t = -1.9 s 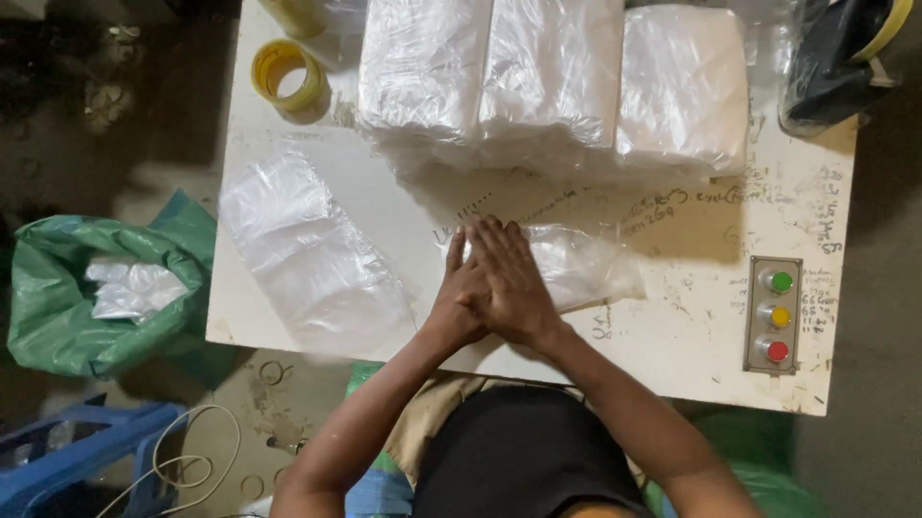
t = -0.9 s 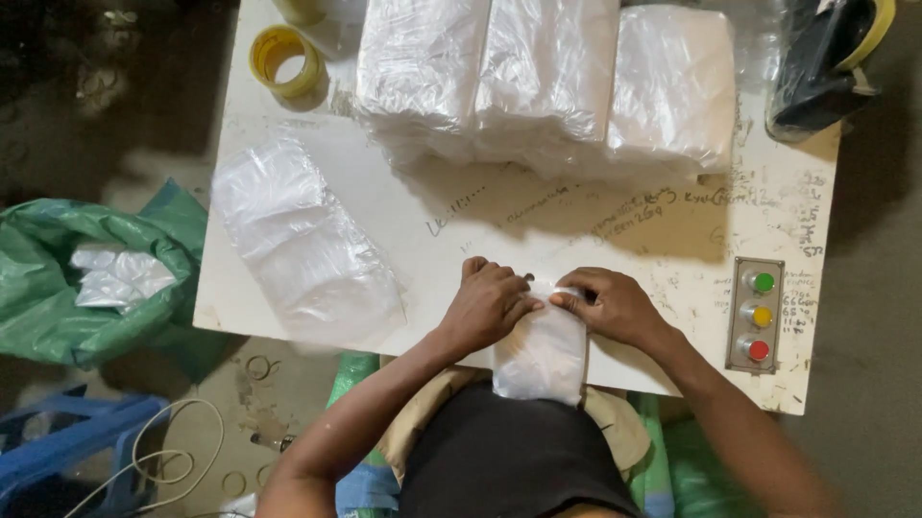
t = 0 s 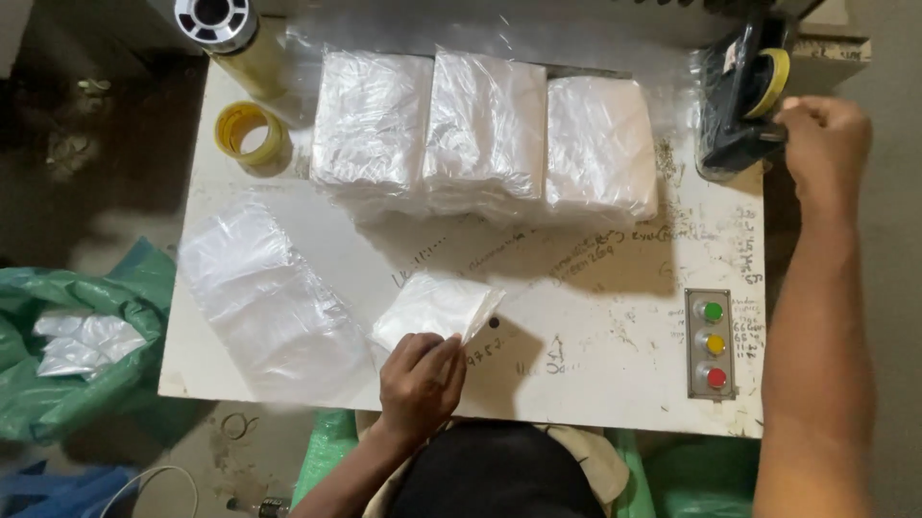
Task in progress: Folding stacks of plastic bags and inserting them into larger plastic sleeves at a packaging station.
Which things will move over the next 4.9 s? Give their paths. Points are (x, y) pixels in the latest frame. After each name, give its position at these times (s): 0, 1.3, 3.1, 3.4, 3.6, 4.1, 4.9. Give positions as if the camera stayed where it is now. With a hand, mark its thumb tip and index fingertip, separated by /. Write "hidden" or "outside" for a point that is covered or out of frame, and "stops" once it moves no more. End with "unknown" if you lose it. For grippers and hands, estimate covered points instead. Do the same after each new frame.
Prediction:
sleeved packet of folded plastic bags: (435, 314) (527, 371) (604, 146) stops
left hand: (462, 343)/(457, 340) (541, 460)/(547, 444) unknown
right hand: (788, 105)/(780, 112) (617, 384)/(546, 359) (639, 234)/(642, 231) (636, 245)/(638, 241) (640, 232)/(639, 241) (642, 236)/(661, 221) (710, 152)/(773, 141)

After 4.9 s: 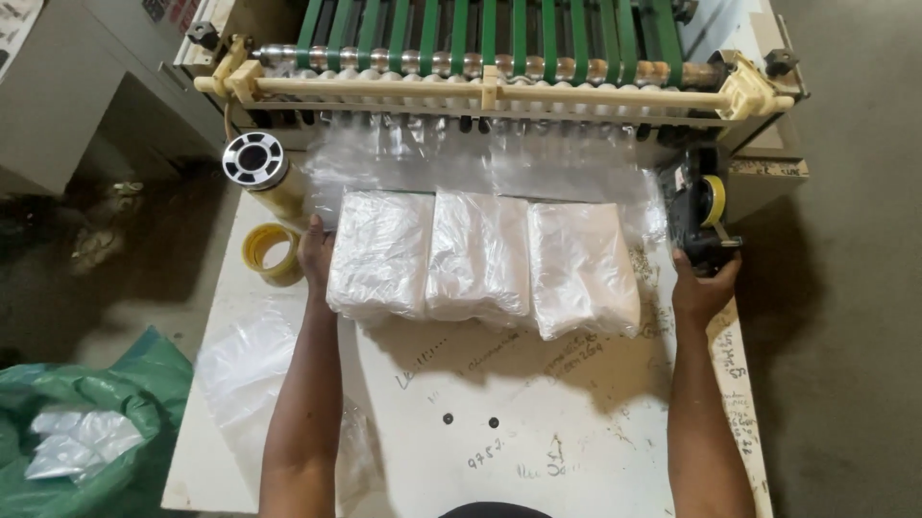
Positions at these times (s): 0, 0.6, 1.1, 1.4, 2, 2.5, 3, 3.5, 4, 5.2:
bundle of clear plastic bags: hidden hidden hidden (373, 169) (390, 167) (245, 210) (433, 452) (507, 361) (503, 418) (494, 474)
bundle of clear plastic bags: hidden hidden hidden (574, 169) (600, 177) (652, 253) (656, 374) stops
yellow tape roll: (272, 253) (272, 253) (274, 247) (254, 257) stops
left hand: (316, 203)/(333, 219) (313, 217)/(320, 212) (297, 255)/(265, 240) (301, 244)/(290, 252) (345, 177)/(343, 197) (198, 263)/(215, 242) (409, 457)/(413, 431) (502, 433)/(491, 417) (462, 439)/(457, 435) (299, 451)/(296, 458)
right hand: (677, 251)/(730, 243) (665, 285)/(662, 290) (662, 285)/(663, 287) (659, 257)/(659, 258) (649, 182)/(658, 193) (680, 289)/(686, 262) (598, 455)/(514, 423) (527, 418)/(535, 386) (534, 496)/(573, 407) (509, 514)/(499, 452)

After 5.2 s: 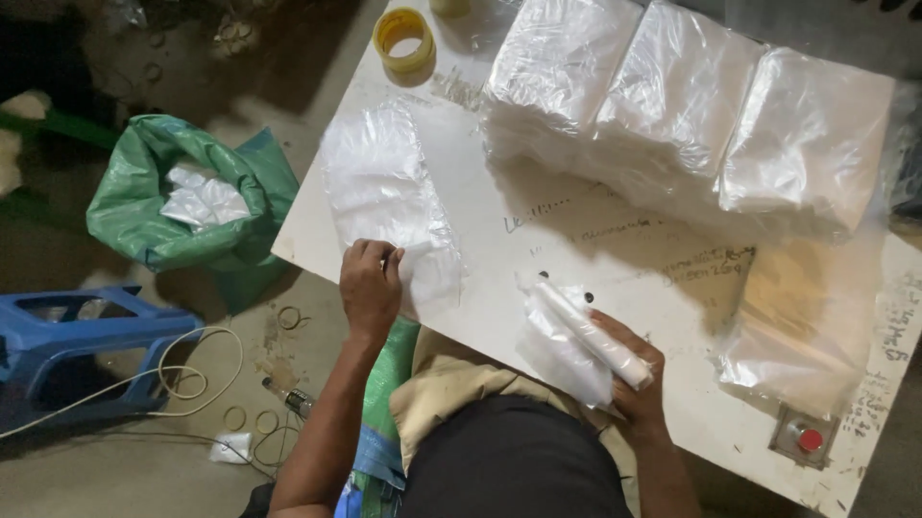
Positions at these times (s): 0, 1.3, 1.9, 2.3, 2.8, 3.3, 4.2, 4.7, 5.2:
bundle of clear plastic bags: (579, 338) (627, 331) (625, 295) (622, 258) (572, 280) stops
bundle of clear plastic bags: (804, 319) (804, 319) (804, 319) (804, 319) (804, 319) (804, 319) (802, 320) (650, 403) (561, 426)
clear plastic sleeve: (392, 209) (558, 278) (621, 278) (628, 267) (585, 287) (615, 292) stops
left hand: (398, 250)/(394, 255) (560, 309)/(564, 289) (643, 345)/(644, 338) (653, 393)/(651, 388) (569, 261)/(578, 234) (566, 276)/(572, 230) (574, 274)/(566, 230) (580, 451)/(595, 433) (571, 366)/(578, 349)
right hand: (589, 373)/(592, 321) (635, 333)/(639, 315) (628, 320)/(643, 303) (655, 287)/(646, 331) (616, 297)/(611, 269) (489, 287)/(510, 220) (798, 296)/(833, 281) (677, 461)/(660, 453) (587, 454)/(545, 407)

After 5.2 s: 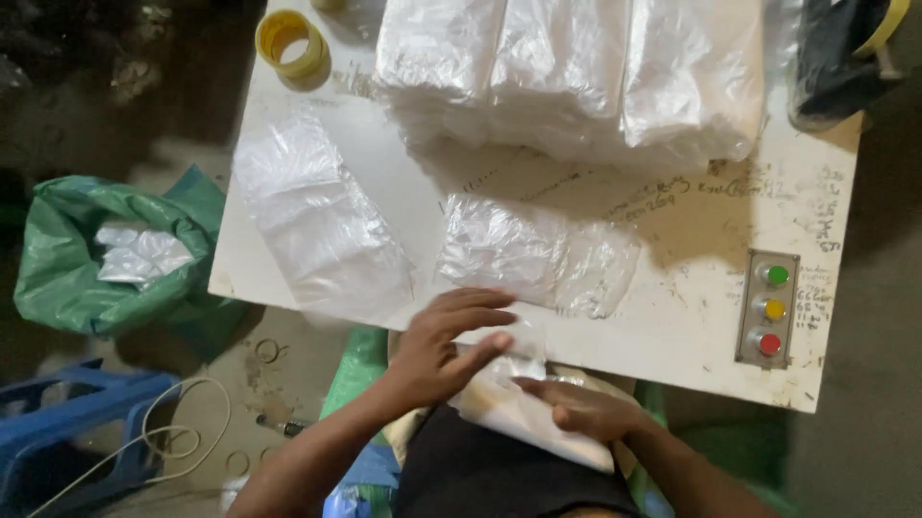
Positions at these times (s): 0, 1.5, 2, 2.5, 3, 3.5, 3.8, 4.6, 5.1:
bundle of clear plastic bags: (526, 396) (522, 273) (527, 283) (600, 283) (580, 289) (573, 282) (561, 274) (580, 216) (533, 261)
clear plastic sleeve: hidden (315, 218) (315, 218) (451, 245) (534, 272) (527, 263) (558, 255) (584, 228) (549, 263)
left hand: (510, 339)/(518, 320) (495, 253)/(464, 203) (441, 261)/(439, 240) (438, 252)/(448, 256) (517, 263)/(519, 257) (527, 255)/(522, 243) (515, 246)/(522, 235) (583, 360)/(602, 359) (525, 309)/(533, 264)
right hand: (556, 416)/(514, 381) (537, 276)/(546, 259) (537, 300)/(529, 270) (636, 268)/(661, 244) (587, 327)/(575, 303) (596, 300)/(604, 254) (563, 302)/(565, 269) (594, 267)/(582, 303) (651, 218)/(648, 190)

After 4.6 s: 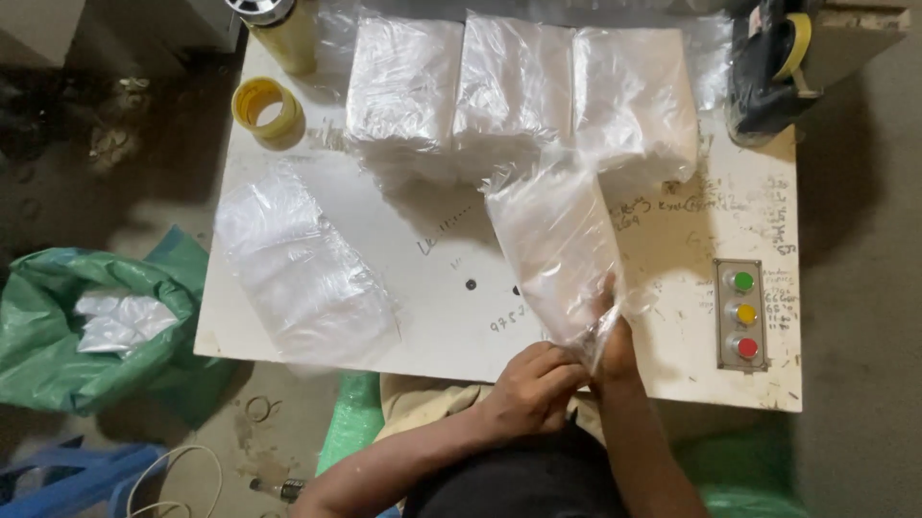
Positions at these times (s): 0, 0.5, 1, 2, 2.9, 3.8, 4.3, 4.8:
bundle of clear plastic bags: (555, 248) (515, 296) (511, 299) (529, 372) (498, 266) (480, 247) (427, 243) (402, 77)
clear plastic sleeve: (559, 259) (530, 296) (525, 291) (530, 368) (498, 266) (480, 247) (428, 243) (403, 77)
left hand: (573, 387)/(590, 384) (512, 342)/(515, 298) (507, 320)/(497, 283) (525, 335)/(516, 325) (527, 291)/(529, 286) (468, 298)/(472, 280) (420, 253)/(390, 219) (426, 44)/outside
right hand: (574, 294)/(567, 330) (619, 245)/(614, 219) (520, 284)/(530, 247) (548, 341)/(554, 340) (755, 173)/(756, 183) (561, 250)/(489, 269) (461, 272)/(462, 227) (582, 89)/(603, 46)

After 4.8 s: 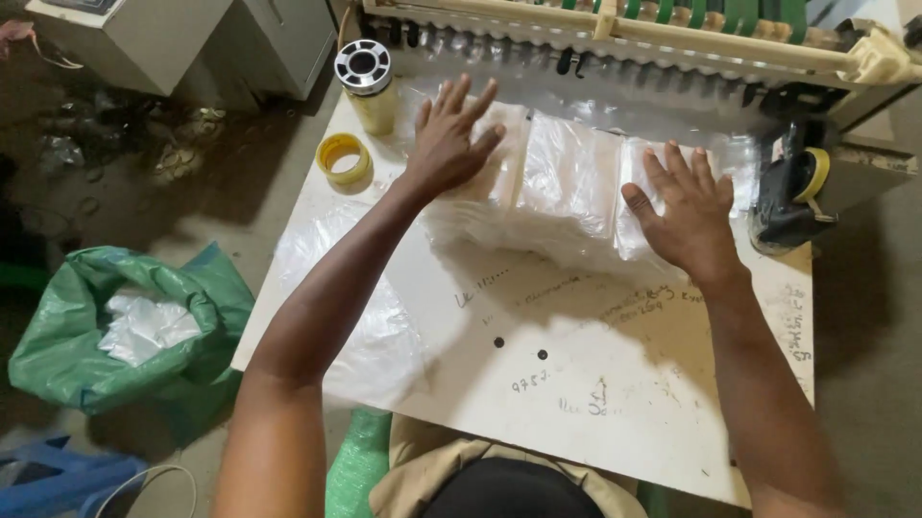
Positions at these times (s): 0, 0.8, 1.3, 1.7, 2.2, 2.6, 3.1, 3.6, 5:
bundle of clear plastic bags: hidden hidden hidden hidden (473, 84) (473, 84) (475, 99) (333, 135) (547, 344)
bundle of clear plastic bags: hidden hidden hidden hidden (691, 147) (691, 147) (668, 138) (734, 225) (712, 316)
left hand: (497, 128)/(489, 77) (522, 155)/(516, 122) (524, 160)/(517, 125) (412, 44)/(457, 53) (397, 94)/(394, 128) (395, 59)/(419, 88) (459, 92)/(437, 110) (337, 166)/(305, 170) (506, 364)/(504, 362)
right hand: (628, 184)/(647, 151) (598, 195)/(637, 153) (596, 199)/(636, 156) (830, 171)/(770, 173) (763, 194)/(758, 222) (788, 144)/(765, 166) (674, 167)/(702, 162) (737, 276)/(727, 255) (575, 413)/(580, 389)

